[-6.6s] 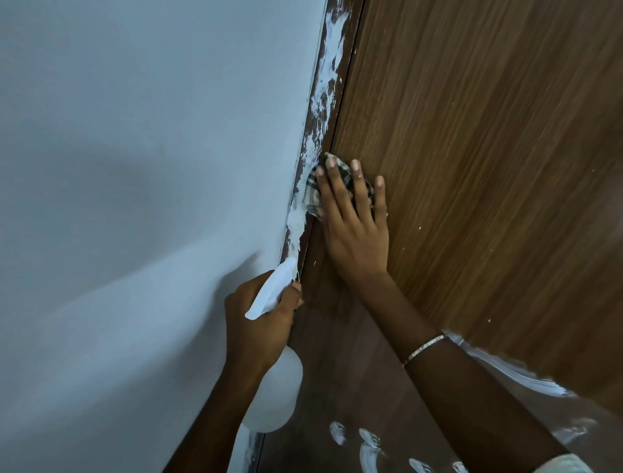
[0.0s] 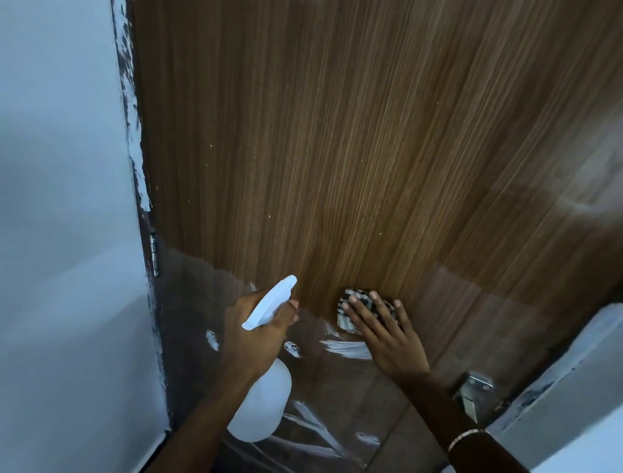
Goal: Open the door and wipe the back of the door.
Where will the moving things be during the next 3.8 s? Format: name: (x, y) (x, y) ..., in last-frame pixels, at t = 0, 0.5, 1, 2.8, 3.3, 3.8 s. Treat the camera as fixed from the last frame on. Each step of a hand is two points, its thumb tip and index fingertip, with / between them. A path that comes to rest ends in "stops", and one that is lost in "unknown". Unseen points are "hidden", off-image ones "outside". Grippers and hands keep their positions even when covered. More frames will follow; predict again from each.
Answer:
white spray bottle: (265, 369) (226, 355) (208, 317) (277, 351) (310, 397) (294, 410)
checkered cloth: hidden (278, 255) (333, 282) hidden hidden (348, 329)
left hand: (291, 301)/(294, 312) (242, 282)/(241, 286) (231, 262)/(234, 270) (299, 290)/(302, 297) (323, 325)/(327, 338) (300, 340)/(284, 332)

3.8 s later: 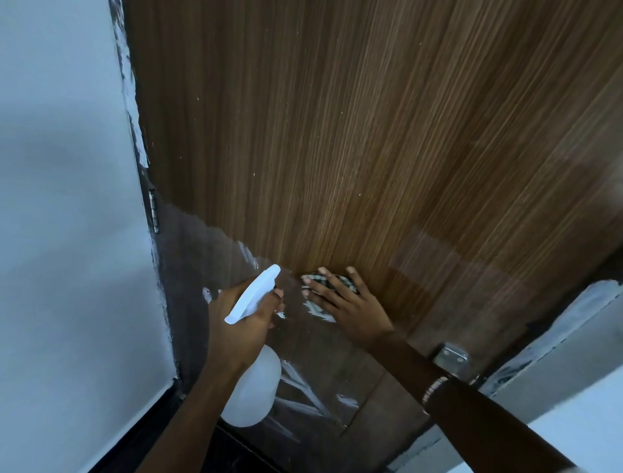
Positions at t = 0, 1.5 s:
white spray bottle: (254, 355) (294, 337)
checkered cloth: (327, 293) (393, 290)
left hand: (266, 292)/(254, 285) (325, 273)/(304, 274)
right hand: (333, 306)/(310, 281) (387, 319)/(379, 281)

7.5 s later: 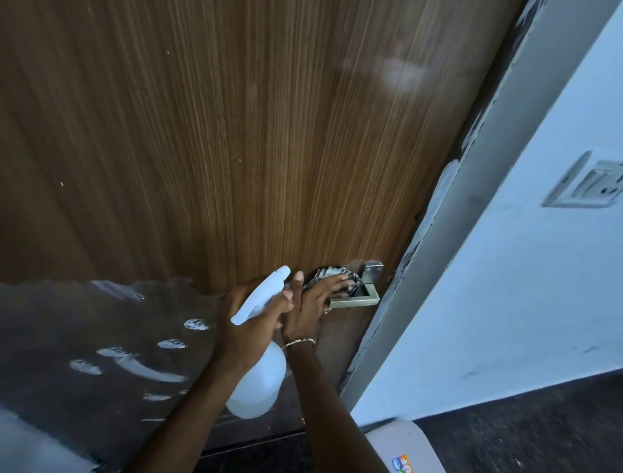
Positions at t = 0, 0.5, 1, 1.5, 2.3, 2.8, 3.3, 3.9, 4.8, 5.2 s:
white spray bottle: (260, 352) (258, 347) (272, 336) (286, 329) (235, 351) (190, 368) (197, 367) (180, 376) (131, 380) (133, 392)
checkered cloth: (334, 282) (355, 264) (381, 260) (349, 289) (289, 306) (333, 263) (310, 295) (284, 296) (231, 280) (232, 305)
left hand: (285, 294)/(272, 291) (287, 288)/(272, 284) (302, 281)/(285, 281) (298, 279)/(291, 277) (251, 298)/(245, 292) (229, 315)/(230, 303) (231, 323)/(226, 337) (212, 325)/(213, 326) (147, 325)/(149, 319) (143, 329)/(140, 325)
right hand: (301, 268)/(344, 272) (333, 251)/(369, 255) (376, 287)/(391, 251) (341, 288)/(344, 287) (287, 313)/(285, 295) (336, 264)/(345, 272) (297, 319)/(312, 294) (265, 305)/(293, 287) (217, 304)/(206, 277) (243, 316)/(212, 306)

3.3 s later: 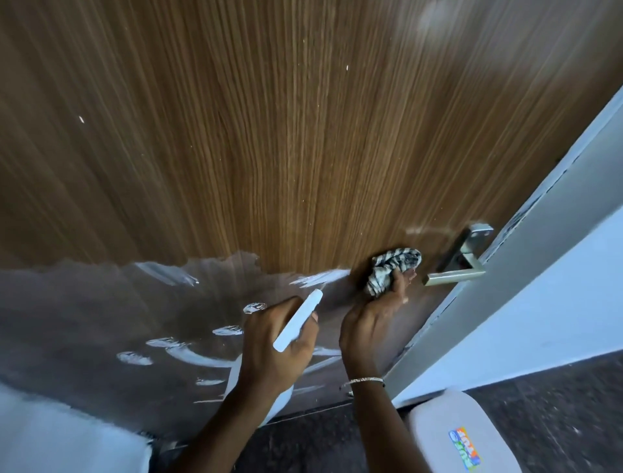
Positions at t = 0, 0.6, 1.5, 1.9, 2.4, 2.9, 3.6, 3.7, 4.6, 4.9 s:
white spray bottle: (276, 366) (260, 379) (203, 390) (208, 406) (187, 421) (105, 469) outside outside outside outside
checkered cloth: (391, 269) (361, 272) (300, 255) (297, 285) (275, 262) (171, 270) (148, 267) (73, 275) outside outside
left hand: (311, 309)/(305, 327) (290, 313)/(289, 314) (215, 319)/(209, 307) (212, 326)/(201, 317) (173, 339)/(166, 332) (90, 377)/(85, 359) outside outside outside outside
right hand: (376, 298)/(395, 268) (339, 284)/(373, 260) (282, 284)/(272, 252) (309, 297)/(276, 287) (289, 278)/(252, 269) (188, 289)/(130, 281) (173, 289)/(106, 281) (101, 295)/(24, 288) outside outside

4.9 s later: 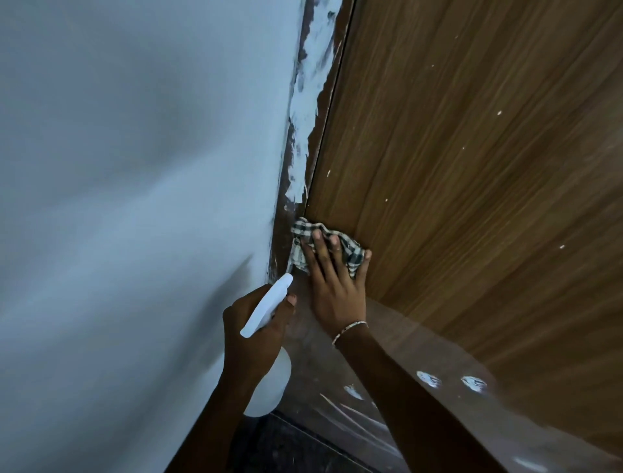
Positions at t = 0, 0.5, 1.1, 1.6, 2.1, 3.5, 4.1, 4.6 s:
white spray bottle: (267, 354) (261, 364) (253, 370) (259, 365) (262, 361) (261, 354) stops
checkered cloth: (325, 247) (317, 281) (313, 274) (319, 240) (314, 280) (310, 288) (316, 270) (323, 253)
left hand: (291, 297)/(283, 291) (288, 301)/(276, 292) (281, 306)/(271, 300) (282, 302)/(273, 299) (288, 299)/(283, 306) (282, 295)/(276, 298) (282, 295)/(280, 301) (280, 292)/(271, 293)
right hand: (309, 274)/(312, 236) (313, 314)/(307, 275) (301, 301)/(303, 267) (301, 259)/(309, 226) (300, 302)/(303, 268) (299, 311)/(299, 277) unknown

